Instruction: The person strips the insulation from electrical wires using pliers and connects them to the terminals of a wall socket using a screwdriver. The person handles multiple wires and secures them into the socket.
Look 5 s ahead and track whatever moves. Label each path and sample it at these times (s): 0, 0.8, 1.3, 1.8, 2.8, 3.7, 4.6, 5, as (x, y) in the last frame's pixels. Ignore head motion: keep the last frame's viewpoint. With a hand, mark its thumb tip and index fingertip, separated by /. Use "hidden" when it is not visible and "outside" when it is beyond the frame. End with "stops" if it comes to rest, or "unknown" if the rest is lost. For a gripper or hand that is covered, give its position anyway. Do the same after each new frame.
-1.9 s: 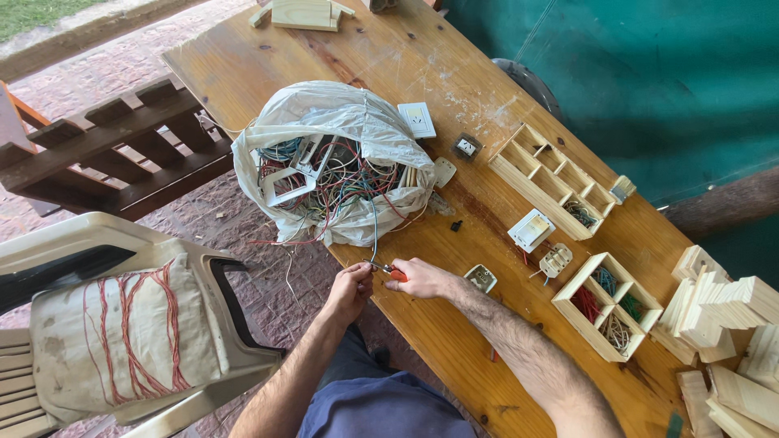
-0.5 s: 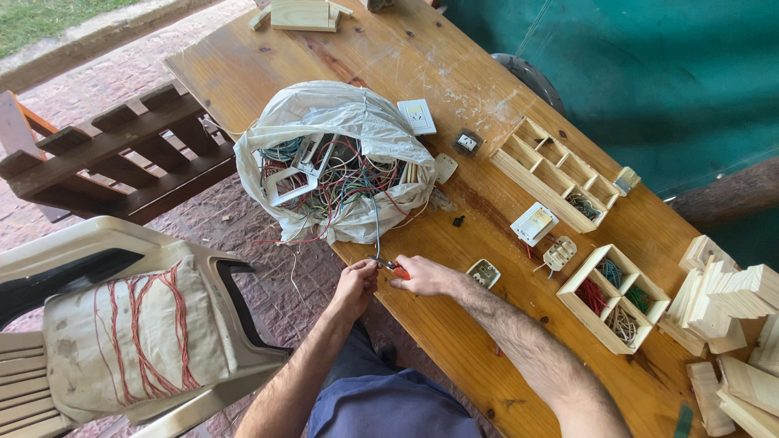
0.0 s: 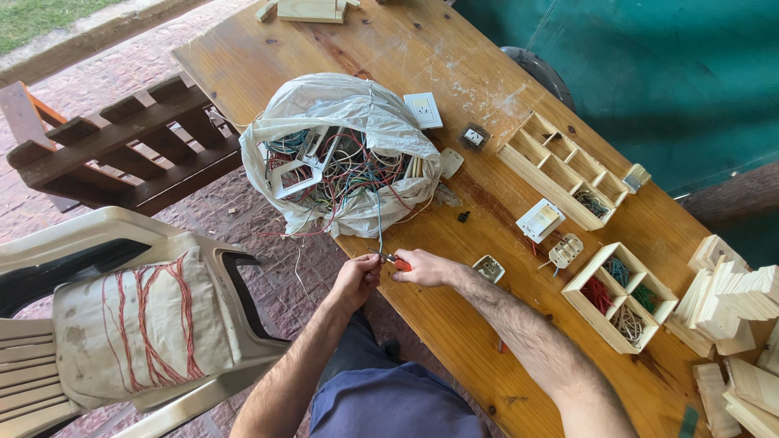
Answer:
orange-handled cutting pliers: (399, 263) (398, 265) (399, 267) (397, 268) (401, 267) (442, 276) (513, 316) (497, 316)
short blue wire piece: hidden hidden hidden hidden hidden (408, 259) (478, 289) (478, 279)
left hand: (379, 254)/(385, 258) (377, 257)/(383, 261) (378, 259)/(382, 264) (376, 260)/(380, 263) (373, 261)/(377, 265) (405, 264)/(415, 259) (480, 285)/(492, 273) (478, 273)/(482, 266)
right hand: (390, 278)/(399, 269) (398, 285)/(389, 273) (402, 284)/(396, 275) (403, 282)/(399, 273) (408, 281)/(404, 276) (440, 290)/(439, 283) (493, 311)/(491, 308) (479, 304)/(475, 306)

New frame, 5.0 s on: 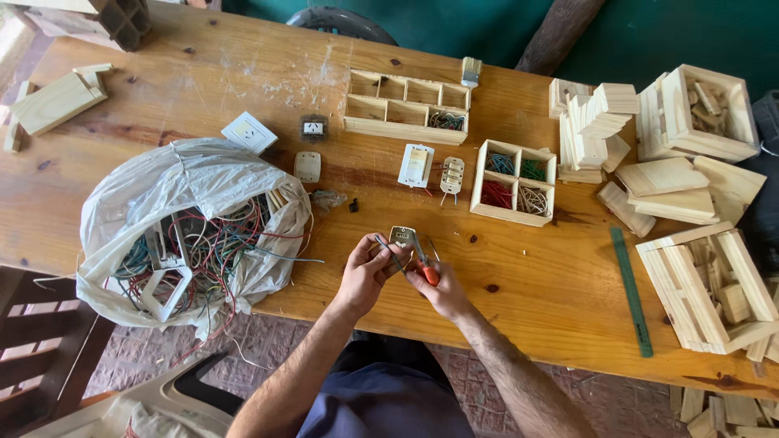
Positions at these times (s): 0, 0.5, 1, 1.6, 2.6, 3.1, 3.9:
left hand: (389, 249)/(388, 241) (378, 243)/(389, 246) (401, 265)/(399, 247) (392, 245)/(392, 243) (403, 248)/(403, 248) stops
right hand: (408, 272)/(407, 275) (415, 272)/(412, 273) (418, 267)/(424, 275) (419, 275)/(427, 274) stops

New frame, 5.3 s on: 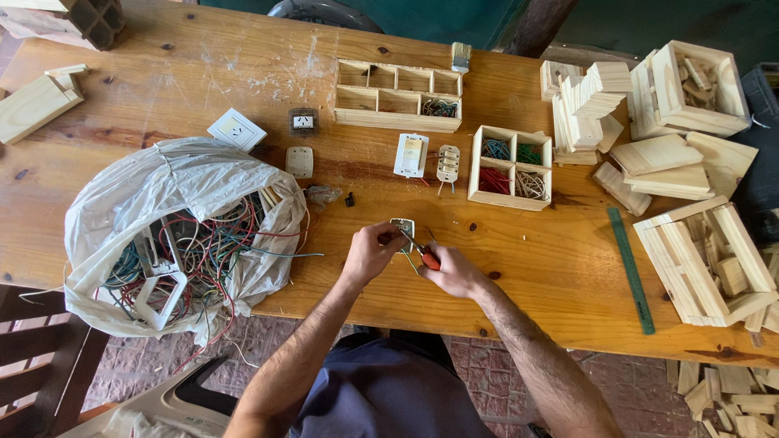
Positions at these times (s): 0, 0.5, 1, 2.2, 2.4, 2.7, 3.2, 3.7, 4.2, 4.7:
short blue wire piece: (399, 234) (398, 242) (402, 233) (408, 232) (409, 232) (401, 252) (408, 235) (408, 230) (416, 237) (420, 233)
left hand: (405, 241)/(403, 236) (405, 237)/(411, 243) (406, 235)/(410, 246) (416, 240)/(412, 234) (415, 238)/(411, 235) (412, 235)/(416, 242) (411, 236)/(411, 236) (417, 245)/(414, 237) (416, 234)/(420, 243) (418, 231)/(425, 243)

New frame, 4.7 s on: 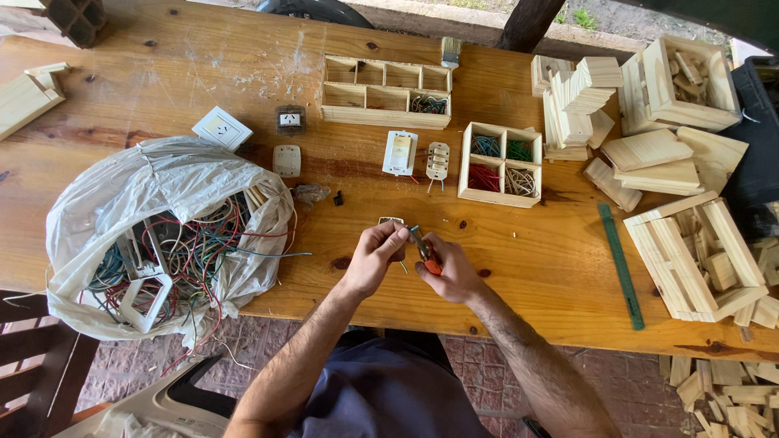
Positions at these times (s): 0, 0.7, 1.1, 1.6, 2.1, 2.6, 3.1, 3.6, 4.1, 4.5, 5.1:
orange-handled cutting pliers: (428, 259) (446, 249) (433, 258) (434, 262) stops
left hand: (406, 229)/(414, 241) (408, 223)/(416, 240) (407, 226)/(415, 237) (411, 231)/(417, 240) (408, 238)/(411, 245) (403, 238)/(404, 254) (408, 238)/(406, 243) (407, 240)/(402, 254) (415, 234)/(419, 241) (406, 229)/(407, 229) (410, 238)/(417, 249)
right hand: (417, 265)/(424, 260) (420, 258)/(422, 246) (426, 269)/(421, 254) (429, 273)/(425, 259) (431, 269)/(425, 254) (428, 273)/(424, 263) (432, 270)/(428, 259) (431, 271)/(428, 261) (432, 264)/(430, 258) (432, 264)/(430, 257) (423, 272)/(421, 268)

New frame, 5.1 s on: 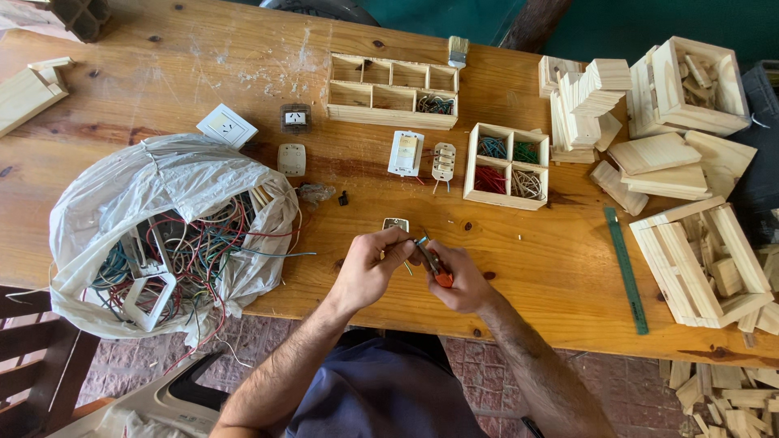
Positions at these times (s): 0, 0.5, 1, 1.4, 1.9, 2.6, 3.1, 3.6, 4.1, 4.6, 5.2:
orange-handled cutting pliers: (439, 270) (434, 271) (444, 257) (465, 250) (488, 244) stops
short blue wire piece: (416, 241) (414, 240) (411, 240) (389, 249) (386, 254) (412, 241) (423, 245) (418, 238) (411, 243) (424, 254) (431, 247)
left hand: (416, 243)/(423, 253) (412, 238)/(419, 249) (410, 235)/(419, 246) (401, 231)/(407, 236) (400, 235)/(405, 219) (407, 238)/(405, 234) (407, 240)/(407, 239) (402, 226)/(401, 225) (405, 234)/(405, 232) (391, 235)/(390, 221) (395, 258)/(398, 220)
right hand: (427, 277)/(425, 272) (419, 280)/(420, 275) (431, 268)/(428, 264) (457, 262)/(473, 244) (471, 244)/(495, 229) (418, 245)/(422, 242) (426, 242)/(432, 246) (421, 236)/(426, 239) (413, 246)/(420, 245) (414, 256)/(417, 255) (428, 261)/(426, 245)

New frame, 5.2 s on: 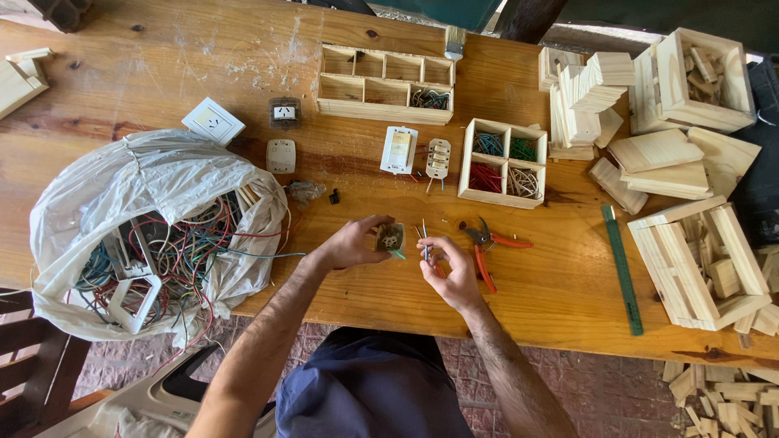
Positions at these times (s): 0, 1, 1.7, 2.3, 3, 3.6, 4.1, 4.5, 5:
short blue wire piece: (425, 247) (439, 262) (435, 270) (436, 279) (435, 274) (422, 264) (432, 269) (434, 261) (422, 258)
open wall socket with green wire: (389, 237) (404, 247) (405, 251) (404, 250) (403, 245) (401, 247) (401, 243) (400, 238) (399, 235)
left hand: (388, 257)/(392, 218) (396, 269)/(406, 241) (400, 272)/(407, 242) (401, 276)/(407, 243) (402, 281)/(404, 241) (400, 279)/(402, 242) (398, 275)/(402, 239) (401, 270)/(400, 235) (401, 268)/(400, 232)
right hand: (421, 261)/(419, 244) (427, 258)/(424, 254) (420, 265)/(416, 263) (419, 269)/(418, 269) (421, 264)/(423, 267) (424, 266)/(420, 275) (418, 267)/(414, 257) (426, 257)/(434, 265) (424, 258)/(427, 258)

